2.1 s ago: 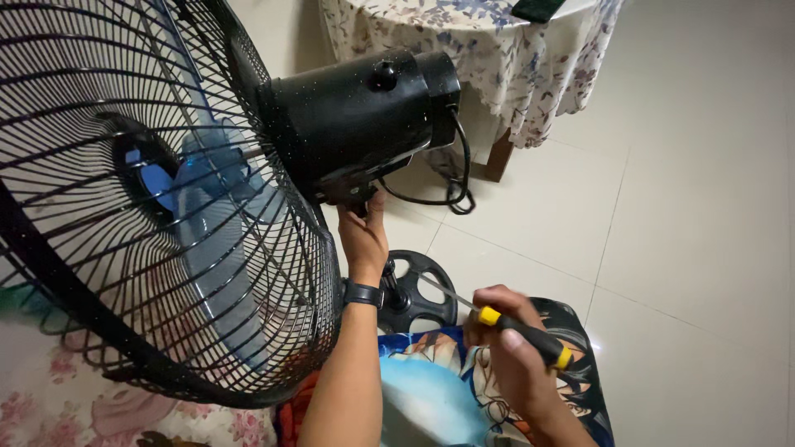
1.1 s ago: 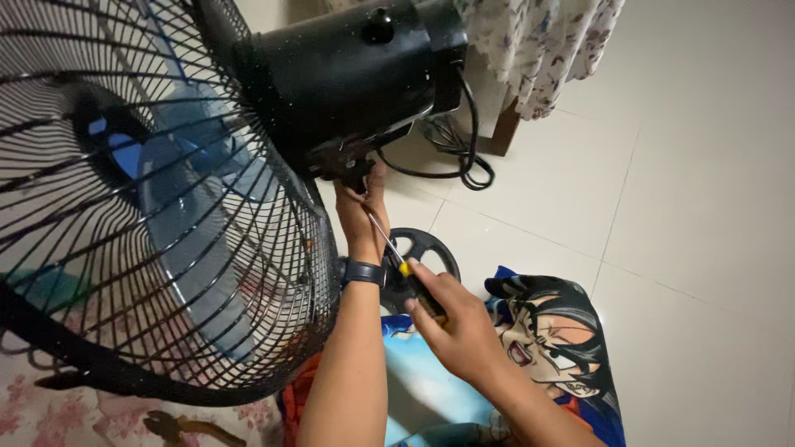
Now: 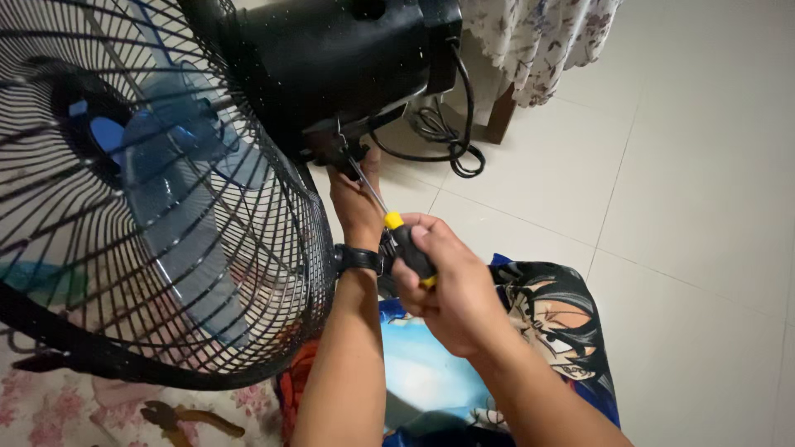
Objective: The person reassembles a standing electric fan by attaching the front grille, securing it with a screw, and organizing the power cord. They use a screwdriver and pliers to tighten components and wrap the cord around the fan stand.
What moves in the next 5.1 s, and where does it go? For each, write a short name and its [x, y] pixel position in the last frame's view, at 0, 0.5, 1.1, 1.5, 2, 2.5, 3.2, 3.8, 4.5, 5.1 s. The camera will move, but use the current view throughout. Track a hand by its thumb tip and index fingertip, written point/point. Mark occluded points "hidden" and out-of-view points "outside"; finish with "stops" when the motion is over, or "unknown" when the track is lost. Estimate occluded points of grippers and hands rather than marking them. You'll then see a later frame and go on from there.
black and yellow screwdriver: [396, 226] [385, 228] [395, 222] [403, 216] [386, 219] [392, 217] [386, 214] stops
left hand: [374, 153]/[353, 144] [374, 152]/[349, 146] [376, 153]/[351, 142] [373, 156]/[352, 147] [371, 147]/[346, 140] [370, 178]/[347, 159] [359, 205]/[389, 182] [360, 224]/[378, 189] [360, 225]/[390, 202] [366, 232]/[394, 208]
right hand: [419, 235]/[399, 225] [391, 269]/[393, 223] [398, 262]/[411, 224] [419, 238]/[440, 213] [393, 245]/[407, 226] [386, 254]/[404, 226] [389, 271]/[422, 237] [388, 283]/[415, 246] [387, 280]/[417, 247] [393, 267]/[426, 244]

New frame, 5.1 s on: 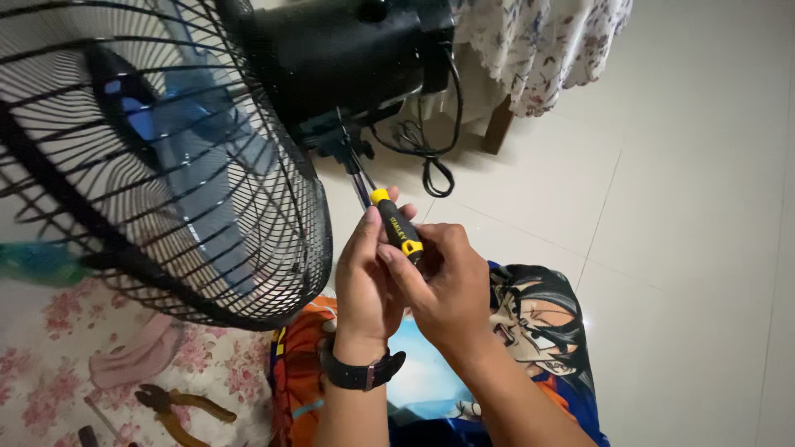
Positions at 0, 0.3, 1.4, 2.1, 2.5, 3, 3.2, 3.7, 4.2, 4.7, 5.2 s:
left hand: [362, 219]/[389, 199] [356, 211]/[389, 214] [367, 217]/[398, 206] [364, 218]/[397, 207] [364, 220]/[388, 224] [364, 219]/[395, 208] [353, 210]/[391, 222] [359, 217]/[390, 204] [363, 222]/[391, 205] [367, 221]/[391, 202] [371, 221]/[397, 204]
right hand: [386, 251]/[418, 232] [381, 265]/[400, 225] [390, 255]/[417, 216] [386, 259]/[410, 224] [387, 268]/[408, 233] [389, 265]/[415, 230] [383, 269]/[405, 229] [383, 268]/[405, 232] [386, 267]/[413, 235] [394, 255]/[420, 236] [398, 249]/[422, 252]

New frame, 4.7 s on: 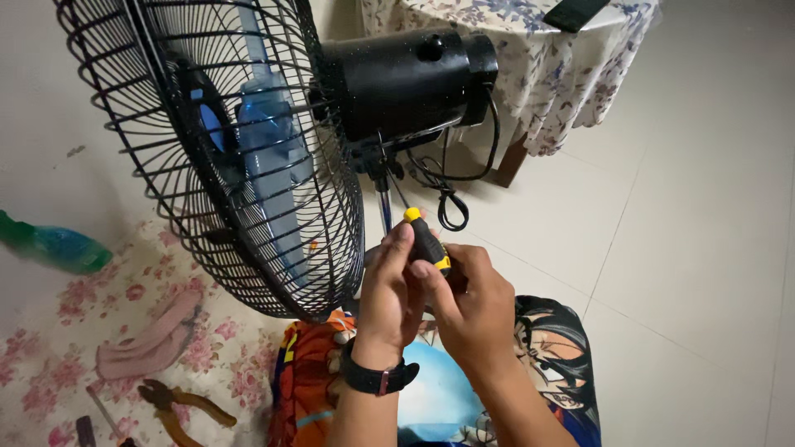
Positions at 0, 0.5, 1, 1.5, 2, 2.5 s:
right hand: [420, 266]/[445, 251] [425, 260]/[445, 266] [406, 283]/[431, 245] [420, 272]/[440, 250] [424, 264]/[438, 248] [440, 257]/[440, 249]

